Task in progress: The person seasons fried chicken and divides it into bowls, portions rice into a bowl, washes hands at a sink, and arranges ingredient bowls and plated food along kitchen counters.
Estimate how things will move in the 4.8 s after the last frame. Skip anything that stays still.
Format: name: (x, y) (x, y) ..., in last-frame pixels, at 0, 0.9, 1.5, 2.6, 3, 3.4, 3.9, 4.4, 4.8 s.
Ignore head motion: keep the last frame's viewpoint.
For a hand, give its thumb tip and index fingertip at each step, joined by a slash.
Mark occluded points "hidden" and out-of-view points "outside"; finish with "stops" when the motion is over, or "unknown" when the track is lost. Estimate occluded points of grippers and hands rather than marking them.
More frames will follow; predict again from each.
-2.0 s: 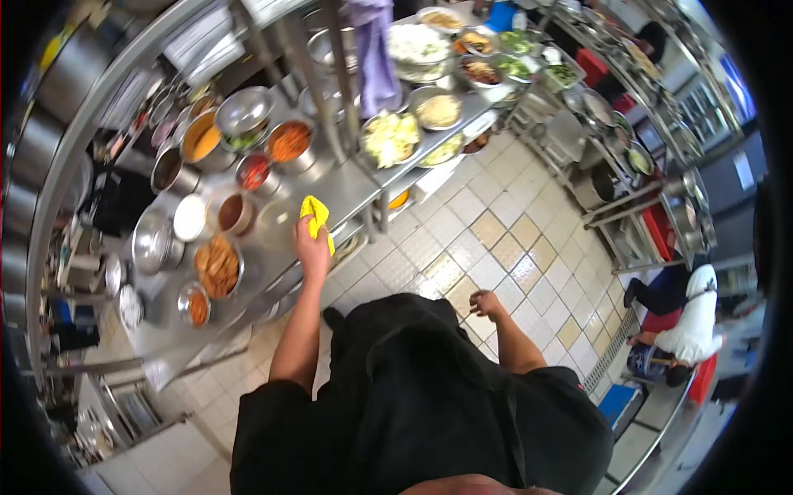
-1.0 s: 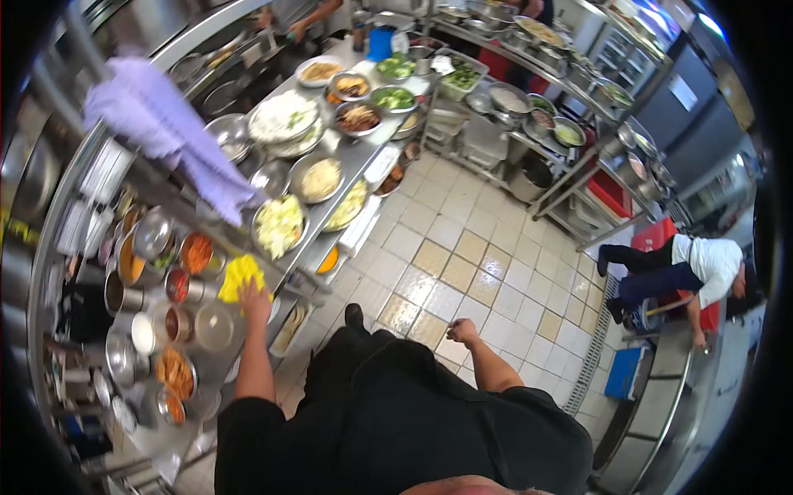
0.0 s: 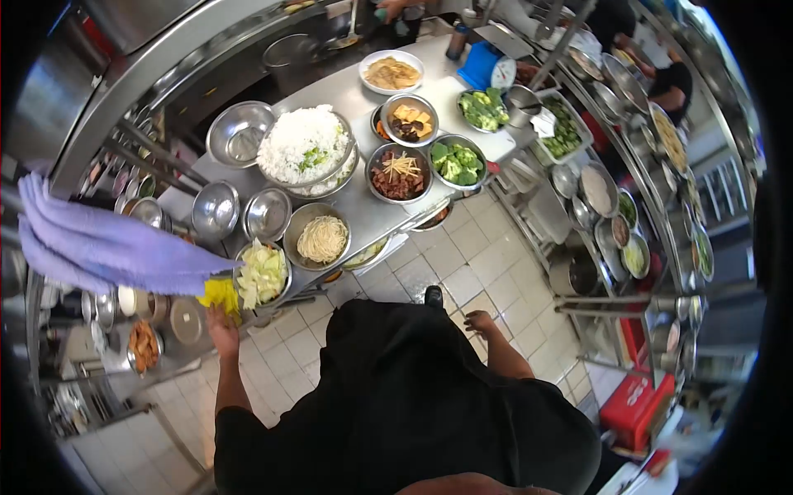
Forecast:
left hand: (230, 319)/(221, 306) (371, 367)/(365, 362) (375, 372)/(374, 372) (388, 329)/(387, 327) (395, 308)/(388, 308) (398, 322)/(397, 321) (404, 309)/(402, 313) (421, 109)/(416, 108) (398, 116)/(393, 114)
right hand: (465, 323)/(464, 318) (472, 289)/(469, 284) (491, 283)/(487, 278) (506, 127)/(505, 128) (507, 124)/(507, 123) (501, 124)/(502, 123) (496, 121)/(497, 120) (493, 119)/(492, 118) (492, 121)/(491, 118)

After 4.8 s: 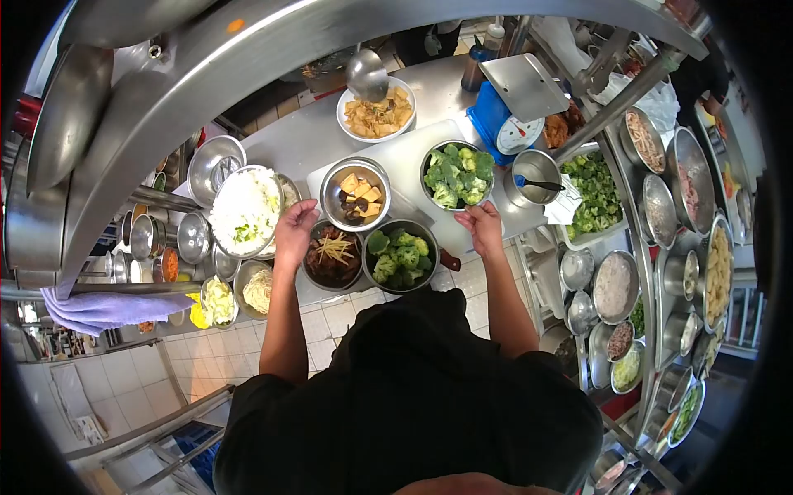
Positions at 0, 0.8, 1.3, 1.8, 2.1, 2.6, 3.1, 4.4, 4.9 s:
white plate of braised tofu: (377, 111) (379, 120) (348, 124) (305, 132) (295, 169) (286, 220) (273, 269) (269, 326) (261, 328)
steel bowl of broccoli: (457, 176) (453, 151) (443, 120) (416, 94) stops
steel bowl of broccoli: (400, 257) (400, 257) (400, 257) (400, 257) (399, 257) (424, 230) (449, 154) stops
steel bowl of tofu and mushrooms: (356, 196) (356, 196) (356, 196) (356, 196) (356, 196) (356, 196) (356, 196) (372, 105) (385, 164)
left hand: (315, 212)/(315, 203) (356, 131)/(362, 134) (328, 131)/(333, 130) (285, 173)/(293, 169) (277, 216)/(284, 211) (274, 270)/(277, 260) (271, 319)/(271, 304) (283, 368)/(278, 355) (277, 367)/(274, 355)
right hand: (469, 206)/(470, 201) (469, 179)/(472, 180) (454, 129)/(453, 129) (455, 152)/(455, 155) (434, 266)/(438, 270) (460, 237)/(461, 236) (475, 179)/(482, 180) (386, 111)/(390, 113) (403, 177)/(404, 183)

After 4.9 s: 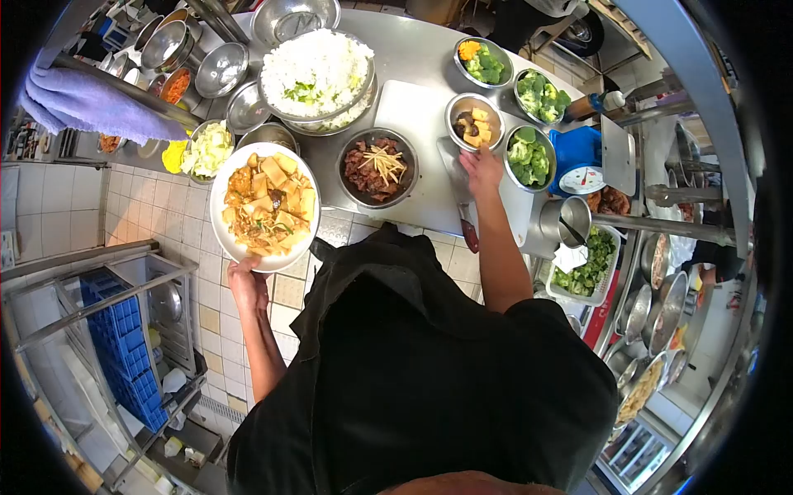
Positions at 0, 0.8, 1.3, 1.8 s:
white plate of braised tofu: (265, 207) (216, 235) (193, 236) (201, 244)
steel bowl of tofu and mushrooms: (475, 123) (460, 115) stops
steel bowl of meat and ginger: (377, 168) (417, 139) (434, 132) (434, 132)
large steel mixing bowl: (296, 19) (296, 19) (307, 1) outside
left hand: (256, 258)/(255, 242) (213, 283)/(211, 268) (200, 275)/(197, 264) (212, 276)/(212, 267)
right hand: (483, 145)/(478, 150) (444, 155)/(452, 169) (345, 1)/(361, 7) (421, 10)/(426, 15)

